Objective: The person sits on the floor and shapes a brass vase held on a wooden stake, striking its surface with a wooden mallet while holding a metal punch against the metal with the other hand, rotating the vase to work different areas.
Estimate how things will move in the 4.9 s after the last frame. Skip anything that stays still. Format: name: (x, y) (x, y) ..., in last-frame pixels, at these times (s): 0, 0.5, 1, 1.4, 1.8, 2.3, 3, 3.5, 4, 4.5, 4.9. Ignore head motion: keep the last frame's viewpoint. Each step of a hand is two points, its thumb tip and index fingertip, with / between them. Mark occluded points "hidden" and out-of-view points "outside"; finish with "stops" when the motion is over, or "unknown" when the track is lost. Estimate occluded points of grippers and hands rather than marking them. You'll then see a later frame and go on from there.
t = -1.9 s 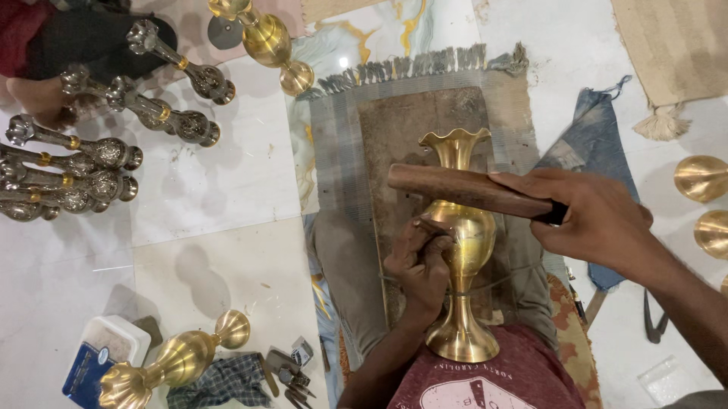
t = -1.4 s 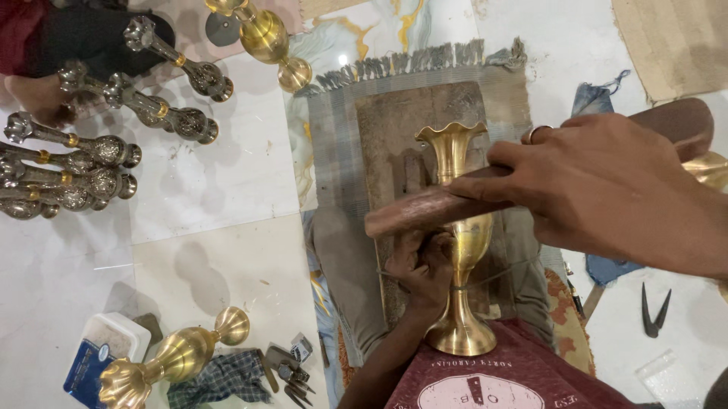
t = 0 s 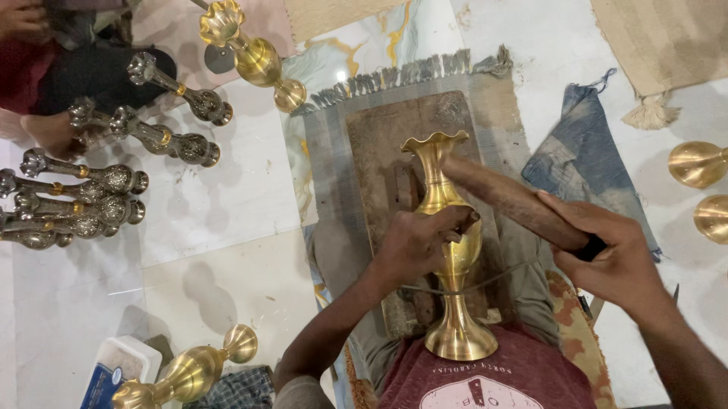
wooden mallet stick: (529, 212) (518, 257) (467, 360) (471, 356) (530, 271) (483, 214) (511, 197) (534, 220) (528, 263) (585, 281) (595, 257)
small metal punch: (466, 222) (416, 215) (370, 228) (418, 202) (433, 224) hidden hidden hidden (477, 221) (489, 229) (481, 223)
left hand: (459, 241)/(470, 210) (416, 217)/(417, 204) (382, 236)/(367, 218) (435, 213)/(421, 190) (441, 233)/(431, 213) (432, 241)/(417, 228) (439, 238)/(443, 221) (442, 239)/(460, 211) (441, 226)/(491, 204) (450, 242)/(499, 218) (451, 236)/(494, 213)
right hand: (558, 257)/(538, 195) (544, 295)/(537, 234) (499, 376)/(481, 333) (511, 369)/(500, 325) (520, 309)/(518, 284) (518, 242)/(467, 195) (548, 227)/(490, 173) (586, 254)/(561, 195) (528, 304)/(541, 259) (562, 311)/(596, 281) (571, 302)/(593, 255)

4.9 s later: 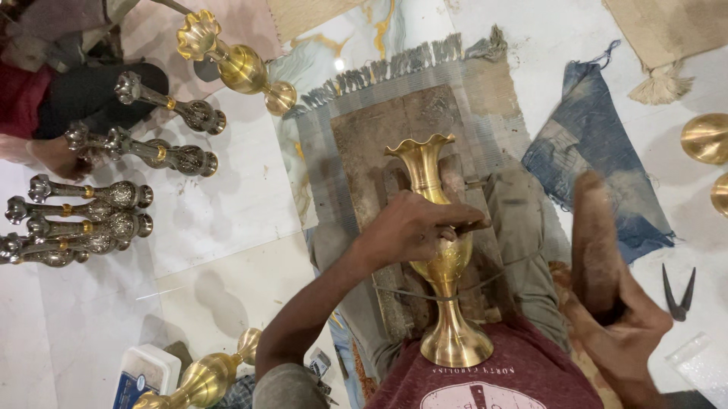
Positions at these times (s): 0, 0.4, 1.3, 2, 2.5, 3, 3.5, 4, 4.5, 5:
wooden mallet stick: (596, 252) (554, 210) (485, 184) (493, 185) (516, 180) (525, 221) (524, 249) (567, 289) (542, 252) (593, 204)
small metal punch: (472, 226) (453, 218) (428, 227) (414, 242) (437, 214) (457, 212) (473, 223) (478, 238) (457, 217) (450, 224)
left hand: (442, 239)/(483, 215) (434, 243)/(452, 205) (425, 235)/(428, 220) (416, 239)/(409, 214) (436, 227)/(433, 209) (431, 236)/(457, 192) (446, 225)/(486, 212) (448, 244)/(485, 227) (441, 222)/(468, 201) (432, 234)/(449, 210)
right hand: (572, 300)/(593, 251) (602, 254)/(575, 188) (553, 212)/(481, 163) (527, 211)/(441, 174) (572, 204)/(506, 165) (538, 264)/(536, 212) (529, 287)/(536, 240) (565, 311)/(588, 284) (537, 302)/(562, 255) (597, 260)/(610, 198)

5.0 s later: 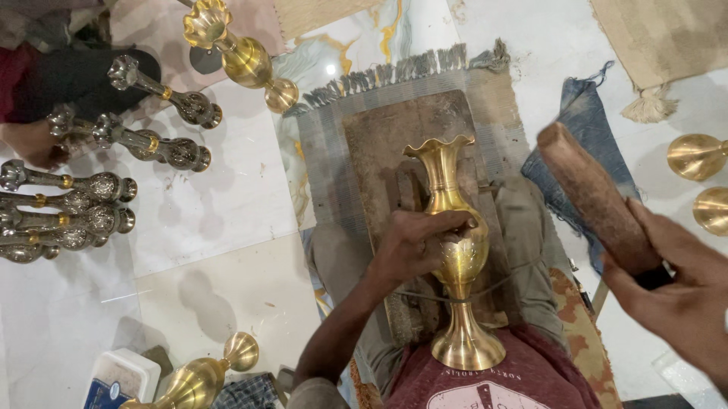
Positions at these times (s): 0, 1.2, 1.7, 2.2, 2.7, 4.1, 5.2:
wooden mallet stick: (606, 210) (536, 231) (540, 232) (558, 187) (537, 136) (511, 150) (519, 165)
small metal punch: (464, 226) (472, 203) (483, 213) (466, 201) (448, 208) (458, 202) (453, 203)
left hand: (444, 236)/(465, 212) (446, 219)/(479, 181) (447, 224)/(493, 195) (443, 231)/(463, 187) (448, 231)/(447, 196) (448, 228)/(458, 199) (446, 230)/(455, 196)
right hand: (609, 265)/(624, 205) (532, 274)/(550, 234) (552, 279)/(560, 233) (613, 215)/(584, 164) (580, 182)/(542, 124) (570, 188)/(520, 152) (562, 187)/(527, 145)

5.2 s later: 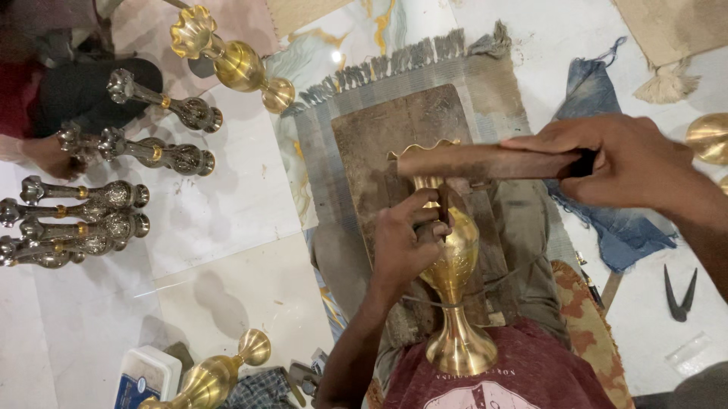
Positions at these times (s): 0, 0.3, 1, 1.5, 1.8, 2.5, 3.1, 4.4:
brass vase with fluted rim: (449, 252) (449, 252) (449, 252) (449, 252) (449, 252) (450, 244) (448, 241) (451, 232)
wooden mallet stick: (512, 162) (563, 161) (576, 229) (597, 278) (575, 304) (509, 365) (500, 363) (507, 366)
small metal punch: (444, 206) (451, 207) (476, 218) (490, 231) (492, 244) (386, 215) (452, 312) (392, 264)
left hand: (438, 233)/(444, 198) (442, 233)/(451, 196) (455, 228)/(479, 209) (463, 233)/(496, 225) (462, 237)/(501, 239) (398, 232)/(399, 219) (464, 331)/(460, 309) (409, 274)/(400, 255)
right hand: (557, 185)/(520, 141) (597, 208)/(577, 149) (599, 274)/(597, 214) (574, 323)/(590, 278) (565, 338)/(588, 301) (521, 370)/(520, 339) (497, 352)/(503, 320) (504, 352)/(502, 324)

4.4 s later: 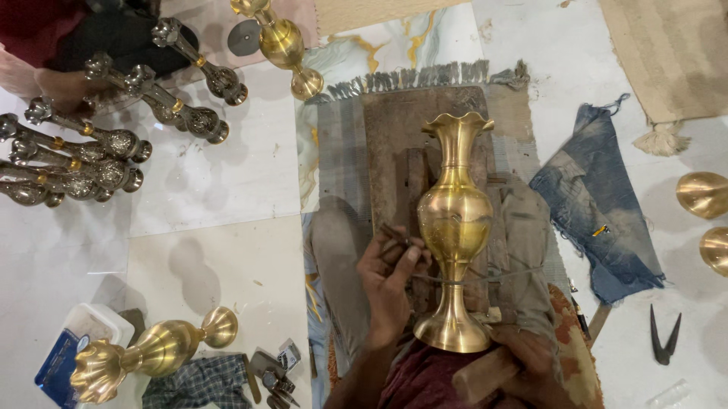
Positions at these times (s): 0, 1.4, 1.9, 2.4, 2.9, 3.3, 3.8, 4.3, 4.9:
wooden mallet stick: (491, 373) (518, 192) (520, 150) (551, 175) (518, 148) (501, 145) (541, 152) (577, 208) (569, 263)
small metal punch: (397, 237) (428, 196) (434, 196) (450, 204) (430, 201) (434, 200) (451, 202) (464, 207) (474, 228)
left hand: (413, 250)/(406, 231) (435, 207)/(430, 184) (426, 208)/(439, 188) (433, 208)/(450, 192) (428, 207)/(434, 196) (438, 218)/(439, 195) (446, 220)/(455, 197) (458, 222)/(467, 198) (455, 237)/(480, 219)
right hand: (489, 360)/(492, 328) (543, 239)/(535, 175) (575, 161)/(515, 123) (604, 221)/(545, 151) (568, 176)/(520, 129) (555, 163)/(476, 131) (580, 201)/(535, 139) (614, 265)/(583, 197) (579, 307)/(589, 255)

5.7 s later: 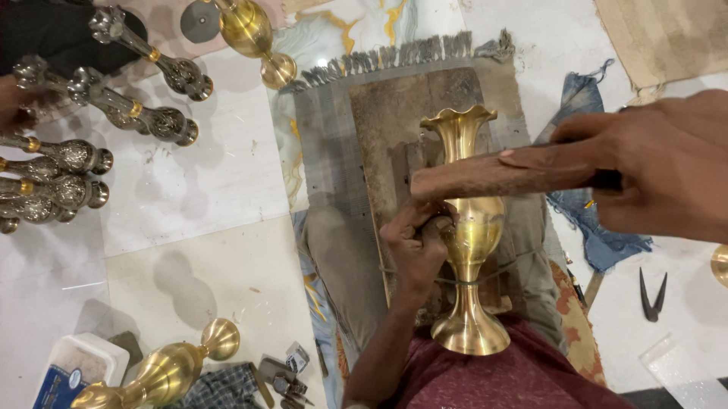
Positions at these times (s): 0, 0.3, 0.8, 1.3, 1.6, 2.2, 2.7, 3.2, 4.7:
wooden mallet stick: (546, 168) (514, 148) (502, 143) (555, 189) (587, 207) (622, 319) (603, 226) (543, 187) (562, 232)
small metal punch: (441, 209) (437, 209) (445, 206) (453, 221) (475, 209) (494, 245) (474, 216) (446, 222) (465, 230)
left hand: (440, 213)/(449, 204) (436, 212)/(440, 200) (450, 231)/(453, 210) (463, 237)/(461, 197) (469, 238)/(479, 204) (477, 257)/(506, 241) (467, 236)/(473, 208) (445, 226)/(450, 208) (476, 248)/(479, 217)
right hand: (612, 180)/(526, 164) (543, 170)/(464, 117) (556, 175)/(468, 137) (600, 206)/(543, 153) (615, 263)/(590, 192) (575, 317)/(587, 314) (600, 276)/(621, 211) (600, 206)/(516, 157) (614, 277)/(587, 209)

